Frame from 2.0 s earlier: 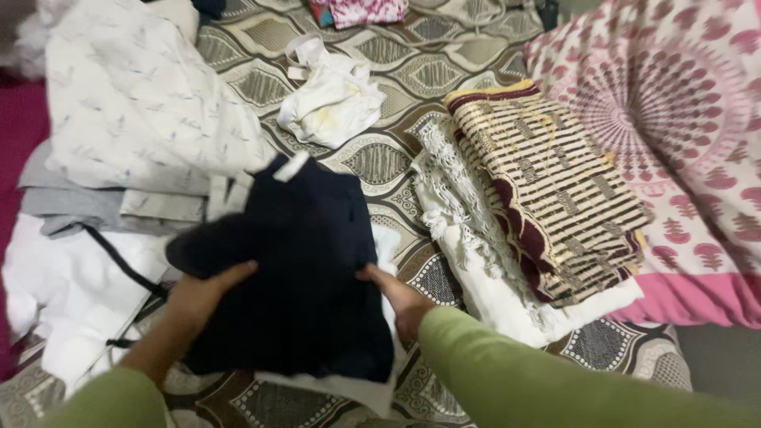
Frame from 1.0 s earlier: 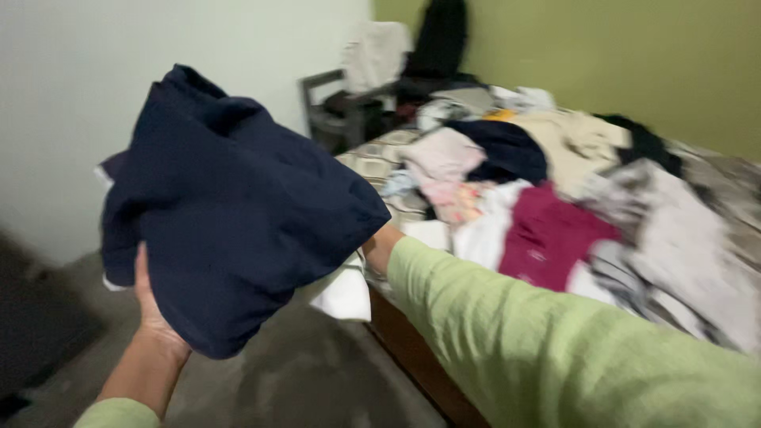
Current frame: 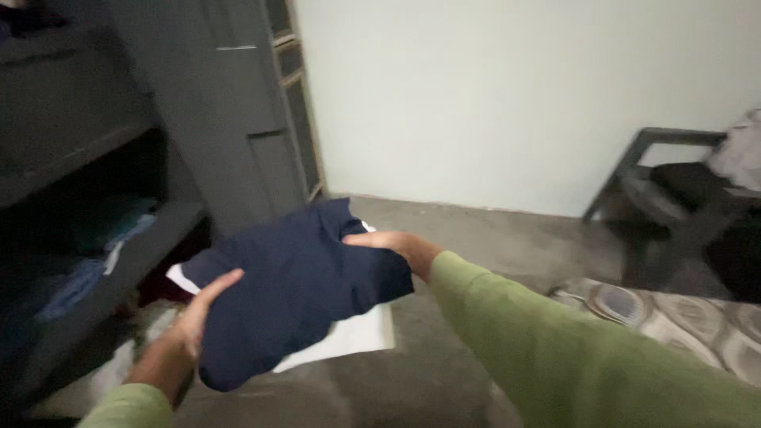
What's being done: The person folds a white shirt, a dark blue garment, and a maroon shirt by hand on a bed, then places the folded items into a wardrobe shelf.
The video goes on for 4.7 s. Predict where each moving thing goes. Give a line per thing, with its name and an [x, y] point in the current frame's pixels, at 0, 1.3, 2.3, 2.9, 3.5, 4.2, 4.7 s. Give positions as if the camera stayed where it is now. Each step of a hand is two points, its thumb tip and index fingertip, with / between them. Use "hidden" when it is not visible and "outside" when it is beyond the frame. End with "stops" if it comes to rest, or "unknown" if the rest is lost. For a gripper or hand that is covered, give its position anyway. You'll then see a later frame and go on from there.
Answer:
folded navy and white clothes stack: [297, 291] outside outside hidden hidden hidden hidden
left hand: [235, 272]/[244, 295] outside unknown
right hand: [355, 240]/[343, 256] outside unknown

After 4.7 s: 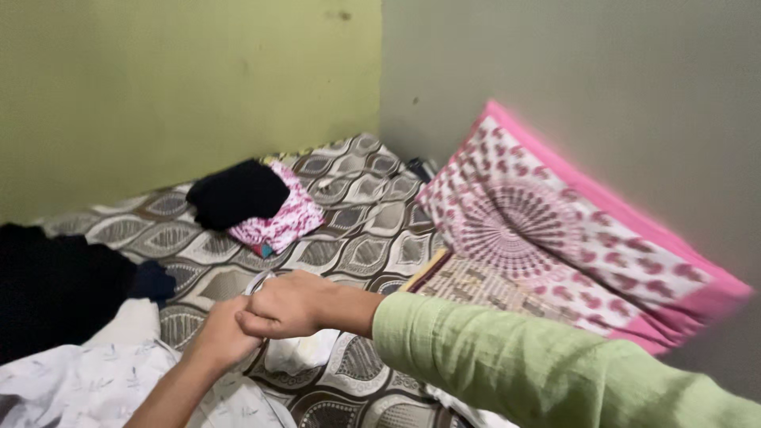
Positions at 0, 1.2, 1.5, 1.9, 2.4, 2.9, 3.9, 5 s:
folded black garment: [238, 194] [259, 216] [261, 253] [316, 309] [327, 319] [312, 309] [290, 326] hidden
pink patterned folded clothes stack: [281, 216] [314, 230] [329, 244] [378, 270] stops
left hand: [265, 323]/[266, 316] [268, 246]/[277, 258] [287, 305]/[286, 316] [372, 363]/[366, 365] [309, 383]/[317, 391] [258, 341]/[249, 349] [254, 333]/[222, 337] unknown
right hand: [243, 322]/[276, 326] [322, 250]/[321, 247] [326, 305]/[319, 315] [409, 364]/[410, 360] [387, 343]/[389, 320] [314, 356]/[298, 318] [295, 330]/[308, 309] unknown

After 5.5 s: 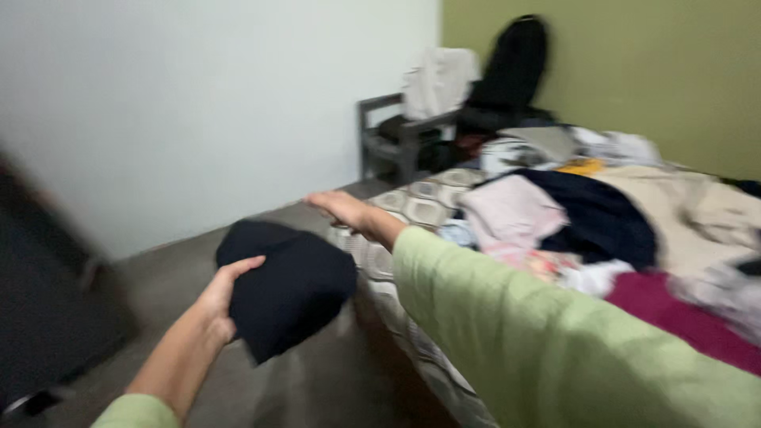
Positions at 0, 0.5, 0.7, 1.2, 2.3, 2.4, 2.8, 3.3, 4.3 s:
folded black garment: [288, 283] [187, 245] [191, 268] [151, 277] outside outside outside outside hidden
left hand: [259, 260]/[273, 271] [159, 240]/[182, 254] [153, 247]/[172, 269] [110, 265]/[129, 288] outside outside outside unknown
right hand: [309, 199]/[313, 201] [203, 222]/[190, 251] [199, 240]/[194, 251] [156, 238]/[151, 243] outside outside outside unknown

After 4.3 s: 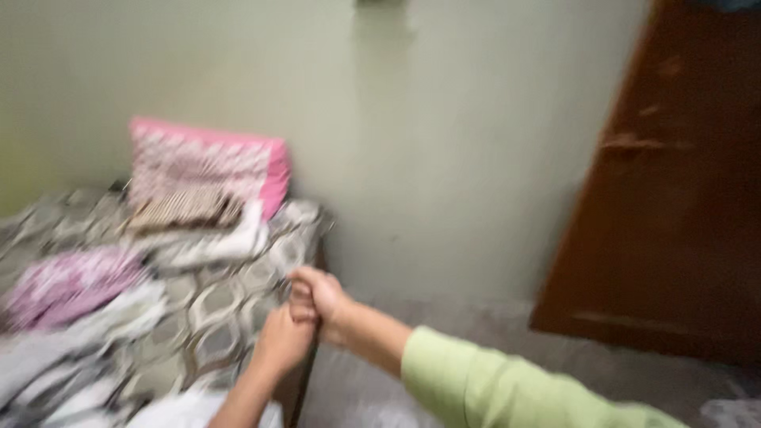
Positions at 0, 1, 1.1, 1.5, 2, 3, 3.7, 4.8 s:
pink patterned folded clothes stack: [74, 285] [74, 285] [74, 285] [74, 285] [88, 259] [74, 236] stops
small crumpled white cloth: [125, 315] [125, 315] [125, 315] [158, 282] [139, 278] [110, 280] [113, 263] [113, 263]
white shirt with blue leaf print: [42, 363] [42, 363] [42, 363] [42, 363] hidden hidden outside outside
left hand: [312, 309]/[313, 314] [234, 246]/[233, 251] [214, 261]/[213, 269] [132, 308]/[129, 275] [121, 284]/[112, 258] [142, 317]/[119, 304] [144, 394]/[135, 363] outside
right hand: [290, 277]/[313, 294] [214, 216]/[228, 225] [193, 235]/[198, 243] [160, 308]/[127, 294] [141, 271]/[109, 260] [144, 302]/[134, 282] [199, 351]/[185, 349] [236, 415]/[197, 426]

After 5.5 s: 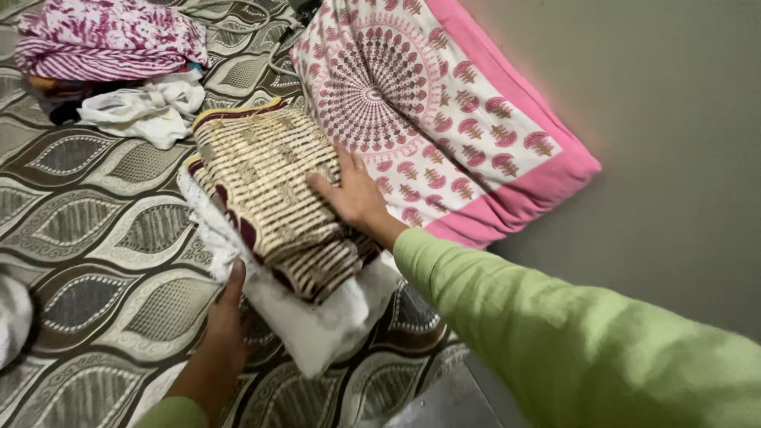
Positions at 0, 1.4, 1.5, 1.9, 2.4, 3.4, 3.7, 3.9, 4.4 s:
folded striped and white linen stack: [283, 214] [162, 112] [56, 54] outside outside stops
left hand: [236, 267]/[246, 289] [28, 90]/[23, 104] outside outside outside unknown
right hand: [308, 177]/[343, 142] [240, 100]/[230, 116] [145, 27]/[144, 58] outside outside unknown

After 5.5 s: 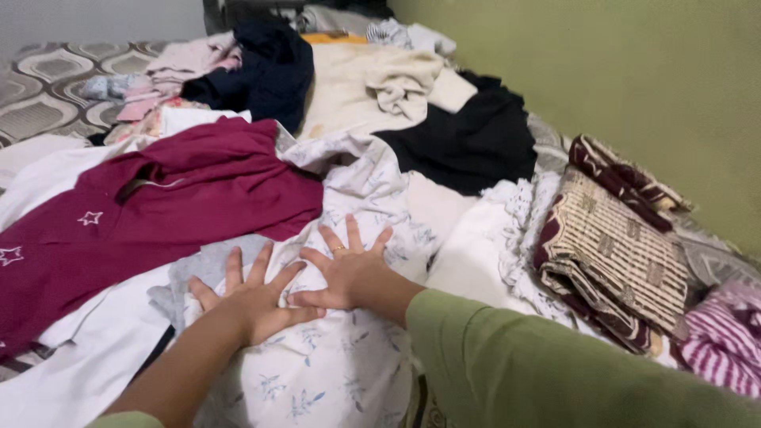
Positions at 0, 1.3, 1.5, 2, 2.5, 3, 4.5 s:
maroon shirt with stars: [155, 208] [155, 208] [104, 248] [96, 284] [129, 225] [91, 237] outside
white shirt with blue leaf print: [339, 297] [324, 259] stops
left hand: [322, 320]/[298, 264] [125, 364]/[40, 327] outside/[69, 415] outside [30, 372]/[35, 327] [41, 421]/[34, 335] outside
right hand: [296, 308]/[307, 251] [166, 357]/[123, 292] [170, 384]/[139, 320] [170, 277]/[114, 242] [109, 364]/[28, 325] outside/[59, 374] outside

